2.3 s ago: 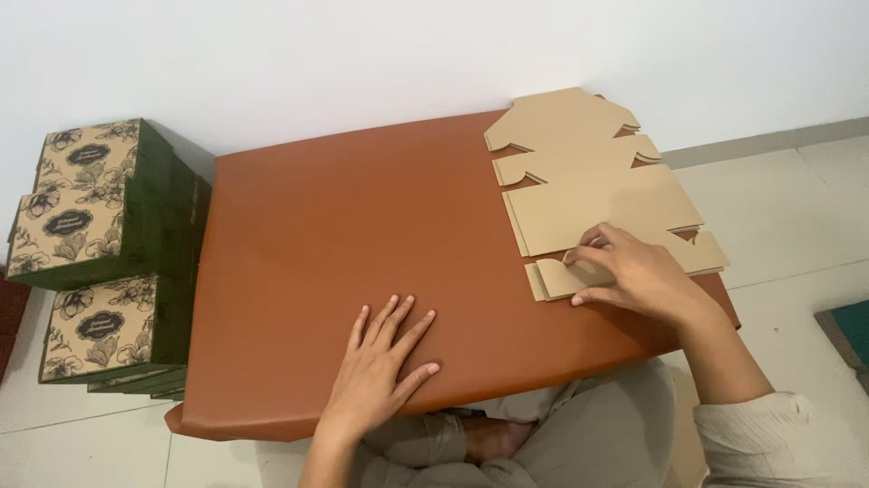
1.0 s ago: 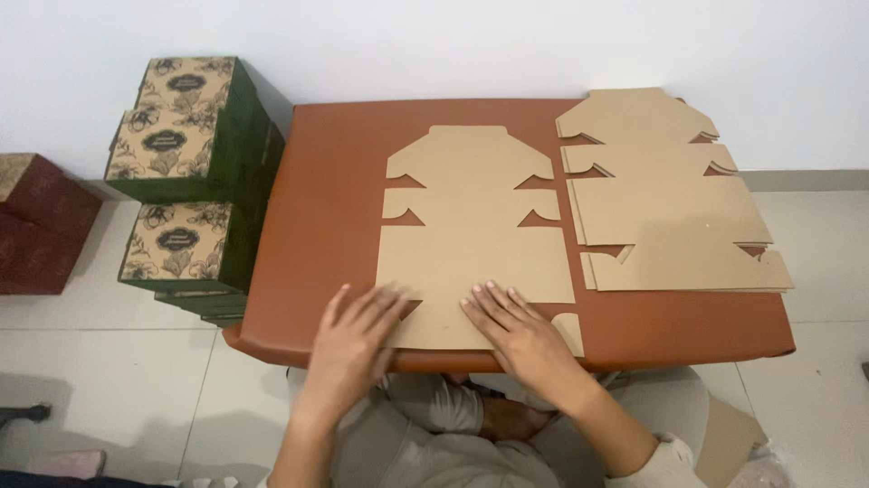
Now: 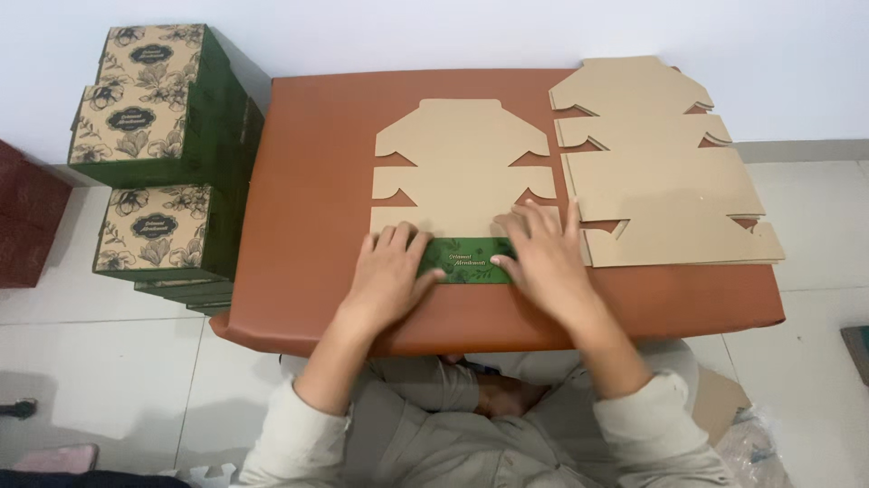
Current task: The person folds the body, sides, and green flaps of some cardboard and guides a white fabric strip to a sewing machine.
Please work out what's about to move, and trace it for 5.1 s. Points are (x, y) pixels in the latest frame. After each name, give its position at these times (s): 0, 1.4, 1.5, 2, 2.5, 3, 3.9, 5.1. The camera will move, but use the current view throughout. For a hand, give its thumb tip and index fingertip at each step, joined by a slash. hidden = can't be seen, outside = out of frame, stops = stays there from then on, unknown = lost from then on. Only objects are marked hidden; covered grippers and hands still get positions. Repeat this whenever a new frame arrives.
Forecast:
die-cut cardboard box blank with green underside: (464, 201) (373, 195) (382, 182) (435, 193) (435, 205) (436, 198) (441, 203) (364, 217)
left hand: (436, 276)/(428, 239) (406, 285)/(407, 274) (386, 274)/(391, 277) (354, 287)/(360, 255) (429, 323)/(431, 309) (424, 316)/(407, 313) (420, 345)/(419, 328) (442, 296)/(431, 322)
right hand: (496, 259)/(499, 220) (489, 259)/(463, 234) (522, 250)/(508, 235) (503, 292)/(494, 292) (477, 308)/(433, 305) (420, 303)/(406, 261) (429, 321)/(404, 274) (472, 333)/(455, 297)

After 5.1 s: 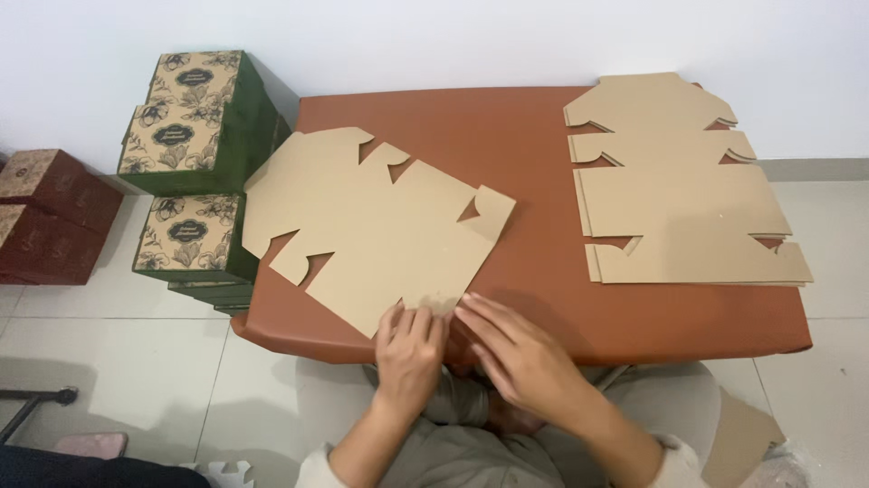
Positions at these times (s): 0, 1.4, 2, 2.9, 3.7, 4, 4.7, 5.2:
die-cut cardboard box blank with green underside: (375, 229) (376, 242) (390, 248) (390, 247) (394, 236) (392, 237) (397, 262) (395, 256)
left hand: (448, 308)/(437, 333) (458, 329)/(446, 329) (467, 300)/(457, 297) (456, 301)/(452, 286) (411, 338)/(400, 271) (415, 336)/(402, 271) (430, 350)/(426, 300) (404, 301)/(397, 298)
right hand: (474, 346)/(458, 309) (463, 337)/(461, 328) (480, 301)/(504, 254) (492, 311)/(510, 246) (497, 332)/(494, 288) (437, 354)/(437, 300) (455, 364)/(463, 301) (468, 280)/(492, 292)

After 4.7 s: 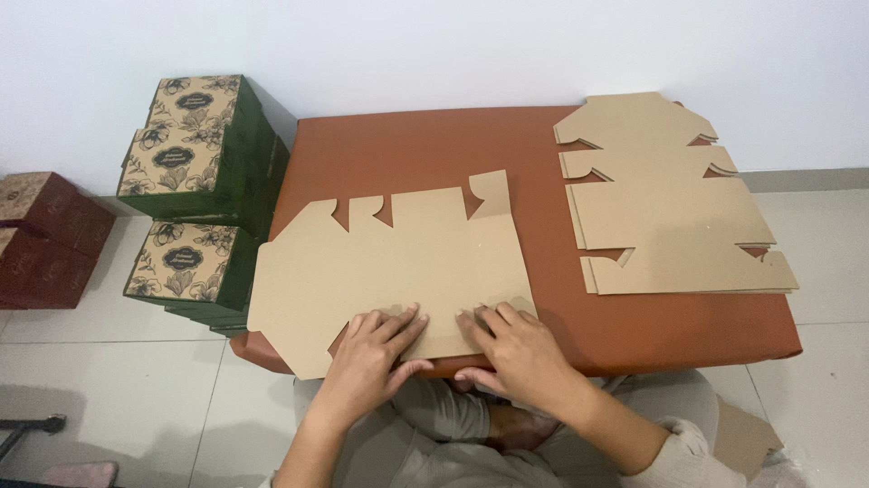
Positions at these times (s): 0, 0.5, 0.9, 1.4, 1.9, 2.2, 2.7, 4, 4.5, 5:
die-cut cardboard box blank with green underside: (395, 278) (392, 272) (392, 267) (392, 269) (399, 255) (425, 260) (423, 259) (424, 258) (423, 252) (423, 251)
left hand: (430, 365)/(425, 315) (402, 317)/(395, 314) (412, 309)/(393, 309) (417, 310)/(391, 302) (418, 353)/(396, 285) (420, 377)/(402, 297) (416, 360)/(397, 295) (396, 308)/(388, 306) (400, 305)/(375, 273) (399, 306)/(376, 273)
right hand: (455, 379)/(461, 316) (466, 295)/(489, 306) (434, 309)/(469, 251) (467, 306)/(478, 240) (486, 274)/(470, 244) (495, 333)/(486, 298) (444, 371)/(422, 306) (419, 310)/(417, 288) (410, 296)/(420, 249) (432, 293)/(429, 252)

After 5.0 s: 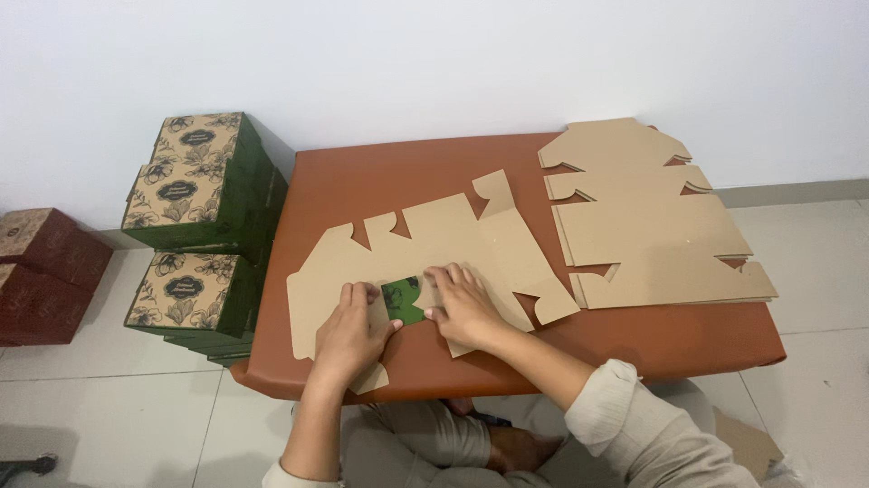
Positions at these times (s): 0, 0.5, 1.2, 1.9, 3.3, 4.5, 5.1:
die-cut cardboard box blank with green underside: (420, 272) (418, 276) (432, 269) (430, 270) (424, 248) (456, 247) (459, 256)
left hand: (397, 326)/(375, 295) (397, 329)/(371, 302) (367, 353)/(372, 343) (352, 346)/(328, 362) (442, 357)/(432, 358) (488, 365)/(479, 310) (496, 383)/(506, 334)
right hand: (430, 313)/(426, 274) (401, 287)/(410, 281) (429, 318)/(392, 311) (384, 336)/(396, 327) (453, 323)/(440, 326) (489, 410)/(502, 338) (498, 396)/(512, 323)

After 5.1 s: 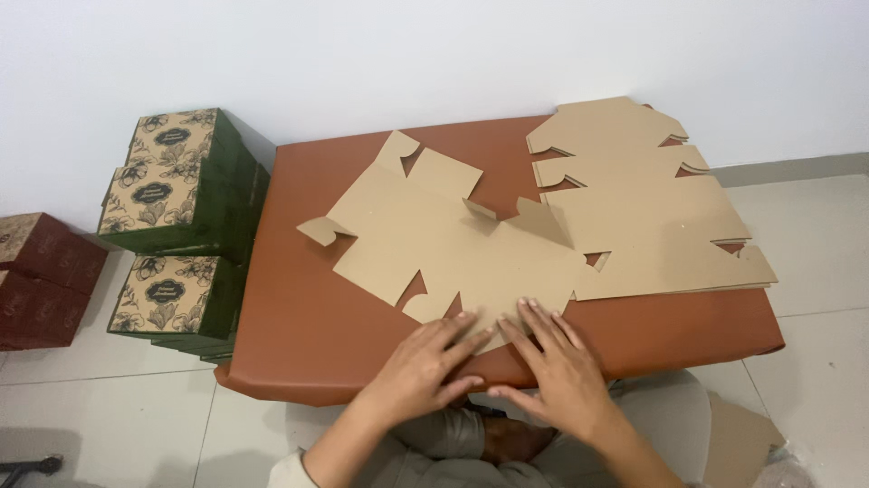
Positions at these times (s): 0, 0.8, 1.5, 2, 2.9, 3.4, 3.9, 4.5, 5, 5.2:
die-cut cardboard box blank with green underside: (443, 249) (425, 274) (425, 274) (418, 272) (398, 262) (400, 265) (408, 280) (407, 282) (408, 282) (412, 296)
left hand: (483, 379)/(493, 329) (477, 328)/(465, 328) (479, 329)/(458, 315) (456, 350)/(440, 314) (430, 348)/(433, 311) (438, 361)/(432, 303) (446, 390)/(441, 336) (447, 390)/(439, 349) (442, 398)/(431, 336) (435, 398)/(435, 354)
right hand: (488, 391)/(500, 316) (522, 336)/(525, 334) (496, 336)/(523, 285) (523, 328)/(520, 314) (462, 341)/(460, 309) (459, 356)/(448, 318) (447, 393)/(446, 326) (440, 390)/(443, 321) (440, 390)/(445, 327) (449, 393)/(446, 344)

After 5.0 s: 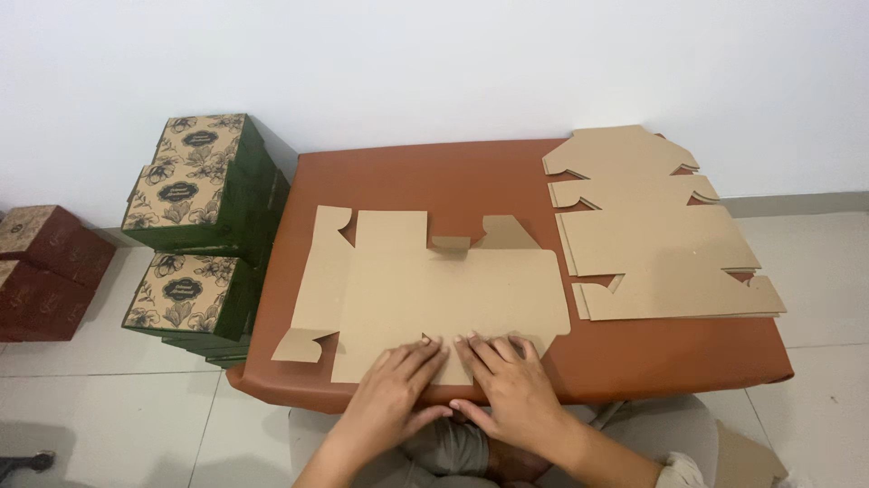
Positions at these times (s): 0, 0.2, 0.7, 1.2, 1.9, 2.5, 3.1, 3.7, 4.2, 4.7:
die-cut cardboard box blank with green underside: (425, 294) (428, 308) (427, 311) (428, 310) (428, 311) (422, 275) (427, 284) (429, 285) (428, 285) (426, 275)
left hand: (453, 411)/(445, 348) (447, 411)/(449, 366) (452, 365)/(442, 333) (450, 358)/(430, 336) (438, 356)/(428, 323) (424, 402)/(413, 317) (450, 418)/(417, 353) (418, 407)/(382, 340) (396, 347)/(382, 344) (338, 424)/(363, 325)
right hand: (452, 404)/(458, 341) (460, 406)/(460, 358) (462, 348)/(469, 347) (460, 352)/(484, 358) (481, 361)/(475, 327) (477, 299)/(478, 295) (443, 413)/(429, 339) (421, 394)/(419, 336) (416, 341)/(423, 316) (429, 307)/(425, 294)

